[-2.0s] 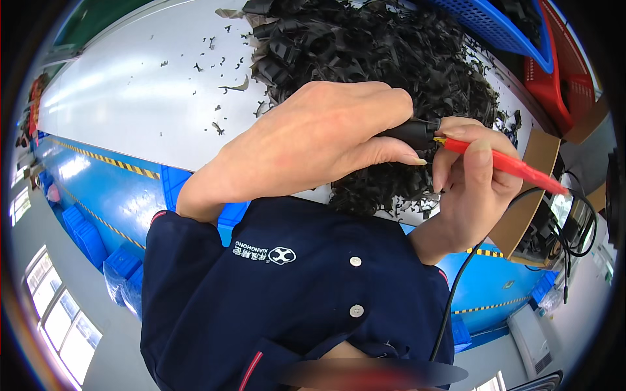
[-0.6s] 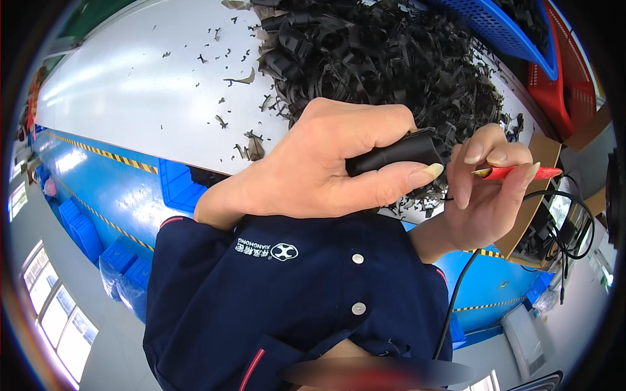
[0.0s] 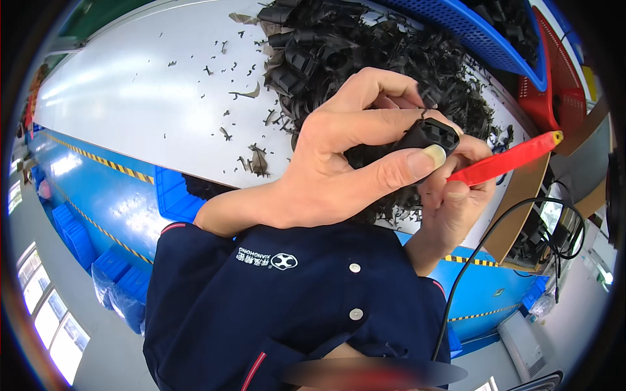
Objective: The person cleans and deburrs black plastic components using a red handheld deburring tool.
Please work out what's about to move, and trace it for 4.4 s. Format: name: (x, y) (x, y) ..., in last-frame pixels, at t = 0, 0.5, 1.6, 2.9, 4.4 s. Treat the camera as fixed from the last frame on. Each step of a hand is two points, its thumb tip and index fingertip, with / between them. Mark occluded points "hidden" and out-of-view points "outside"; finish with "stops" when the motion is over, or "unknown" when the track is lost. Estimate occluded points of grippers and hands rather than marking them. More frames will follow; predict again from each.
red deburring tool: (504, 161) (483, 128) (513, 140) (474, 111) (505, 178)
black plastic component: (421, 145) (433, 134) (421, 142) (424, 127) (409, 149)
left hand: (421, 172)/(429, 137) (432, 164)/(442, 132) (363, 144)/(388, 140) (416, 155)/(428, 99) (396, 162)/(412, 127)
right hand: (435, 187)/(446, 142) (457, 148)/(435, 151) (415, 150)/(429, 142) (456, 129)/(437, 153) (500, 162)/(469, 150)

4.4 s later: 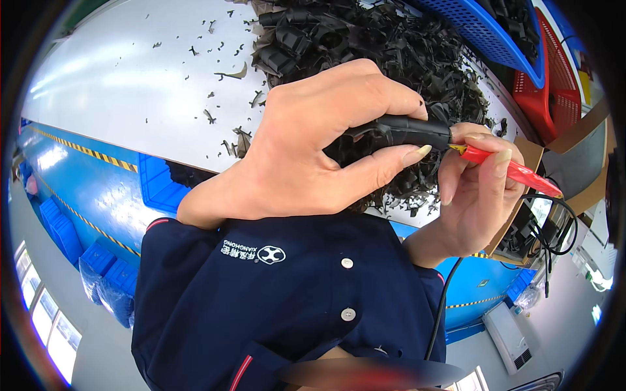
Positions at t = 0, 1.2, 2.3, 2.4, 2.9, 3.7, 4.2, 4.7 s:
red deburring tool: (509, 170) (514, 215) (456, 226) (463, 220) (485, 154) (493, 181) (447, 206) (485, 182)
black plastic component: (409, 134) (402, 160) (384, 140) (381, 144) (383, 142) (440, 138) (390, 97) (390, 140)
left hand: (394, 147)/(413, 111) (392, 182)/(400, 153) (385, 170)/(382, 146) (380, 176)/(375, 157) (384, 180)/(367, 171) (364, 88)/(369, 66) (389, 118)/(394, 93) (384, 164)/(398, 117)
right hand: (504, 153)/(472, 139) (514, 205)/(484, 172) (403, 156)/(425, 139) (422, 146)/(443, 134) (441, 91)/(451, 81) (491, 171)/(461, 149) (404, 183)/(405, 162) (483, 170)/(447, 140)

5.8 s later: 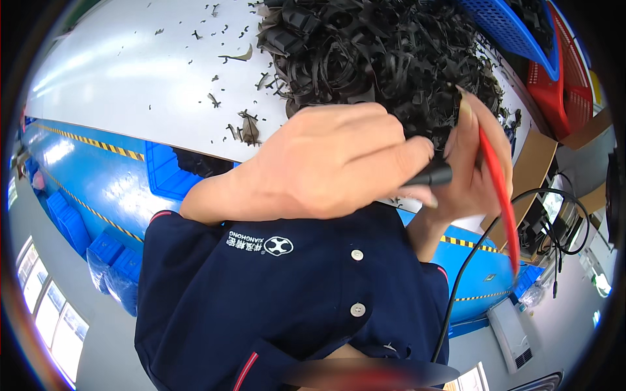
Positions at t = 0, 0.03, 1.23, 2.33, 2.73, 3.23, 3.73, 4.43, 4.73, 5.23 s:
red deburring tool: (501, 188) (501, 172) (511, 176) (506, 158) (505, 159) (510, 165) (521, 162) (504, 144) (493, 137) (485, 146)
black plastic component: (423, 175) (426, 181) (430, 129) (433, 122) (432, 123) (438, 135) (484, 114) (465, 99) (434, 94) hidden
left hand: (401, 188)/(431, 141) (402, 193)/(433, 141) (398, 135)/(439, 104) (404, 129)/(432, 127) (404, 130)/(428, 127) (400, 143)/(426, 125) (322, 15)/(302, 38) outside (409, 113)/(436, 52) unknown
right hand: (455, 110)/(466, 103) (456, 105)/(465, 98) (511, 164)/(477, 138) (501, 140)/(469, 128) (503, 144)/(471, 129) (476, 116)/(471, 105) (486, 139)/(482, 124) (476, 120)/(473, 111) (459, 114)/(458, 105) (459, 99)/(465, 93)

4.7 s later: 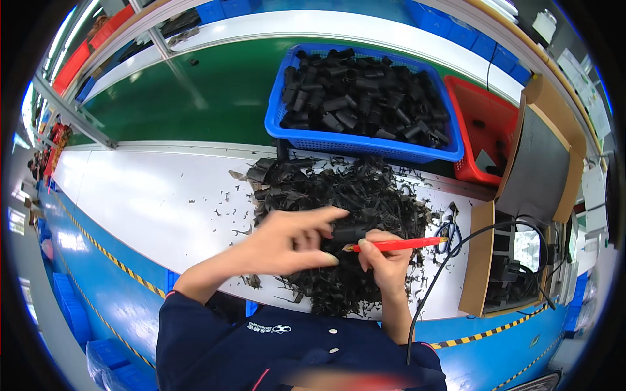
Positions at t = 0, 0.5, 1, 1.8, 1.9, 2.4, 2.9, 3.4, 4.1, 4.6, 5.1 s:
red deburring tool: (396, 244) (399, 252) (431, 249) (393, 225) (399, 227) (386, 186) (410, 221) (403, 217) (430, 189) (499, 169) (515, 191)
black plastic component: (347, 238) (303, 61) hidden hidden hidden hidden hidden hidden hidden hidden hidden
bunch of black components joined by flash: (272, 172) (272, 172) (272, 172) (272, 172) (272, 172) (270, 168) (256, 157) (361, 179) (389, 196) (379, 165) (378, 192)
left hand: (324, 255)/(336, 215) (309, 65)/(313, 52) (339, 54)/(323, 18) (288, 206)/(290, 197) (262, 177)/(267, 163) (263, 176)/(266, 158) (232, 136)/(261, 127) (332, 145)/(356, 139) (368, 228)/(361, 187) (319, 202)/(340, 177) (328, 209)/(362, 198)
right hand: (367, 242)/(365, 238) (371, 232)/(373, 227) (406, 223)/(407, 216) (376, 217)/(367, 219) (390, 218)/(376, 220) (365, 187)/(361, 189) (393, 209)/(378, 207) (380, 210)/(367, 208) (454, 190)/(425, 170) (512, 143)/(490, 118) (527, 164)/(512, 142)

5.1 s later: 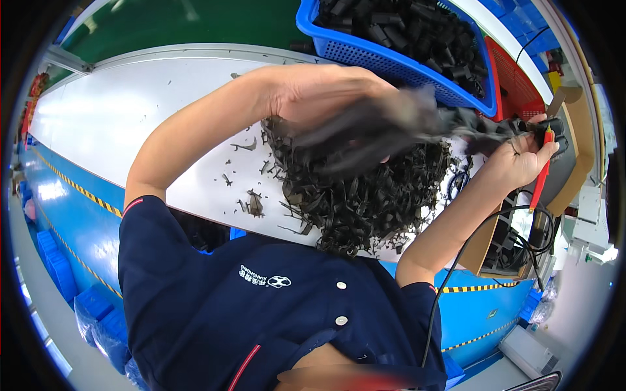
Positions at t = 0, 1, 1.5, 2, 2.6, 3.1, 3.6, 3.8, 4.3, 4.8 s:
red deburring tool: (543, 168) (494, 169) (442, 163) (436, 169) (444, 171) (443, 183) (440, 181) (438, 178) stops
bunch of black components joined by flash: (421, 122) (379, 114) hidden hidden hidden hidden hidden hidden hidden hidden
left hand: (387, 128)/(410, 125) (330, 112)/(377, 114) (369, 140)/(402, 133) (367, 148)/(394, 115) (374, 162)/(381, 130) (379, 167)/(383, 134) (375, 167)/(382, 138) (373, 164)/(381, 137) (379, 159)/(378, 130) (377, 158)/(379, 134)
right hand: (559, 150)/(551, 125) (480, 145)/(476, 145) (402, 167)/(396, 159) (399, 166)/(395, 159) (408, 173)/(404, 161) (417, 166)/(416, 154) (408, 162)/(411, 150) (410, 160)/(410, 150) (431, 165)/(416, 149) (421, 163)/(410, 150)

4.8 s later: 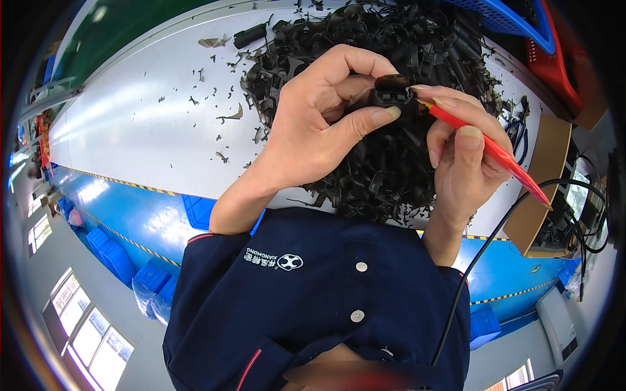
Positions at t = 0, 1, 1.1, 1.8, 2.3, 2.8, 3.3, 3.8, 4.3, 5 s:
red deburring tool: (489, 148) (451, 203) (456, 195) (514, 151) (477, 136) (477, 141) (487, 165) (521, 168) (494, 155) (459, 173)
black plastic component: (392, 97) (410, 131) (413, 135) (375, 126) (391, 124) (391, 141) (382, 129) (385, 133) (396, 100) (390, 96)
left hand: (388, 112)/(387, 74) (394, 138)/(403, 124) (397, 147)/(403, 130) (412, 172)/(387, 98) (399, 181)/(386, 108) (399, 185)/(388, 118) (401, 164)/(393, 121) (375, 137)/(392, 117) (382, 122)/(392, 73) (382, 115)/(380, 81)
right hand: (460, 123)/(440, 100) (435, 92)/(455, 85) (440, 90)/(459, 84) (532, 142)/(481, 116) (501, 123)/(438, 118) (473, 125)/(427, 127) (441, 107)/(445, 97) (492, 106)/(488, 94) (519, 156)/(461, 112) (427, 152)/(425, 110)

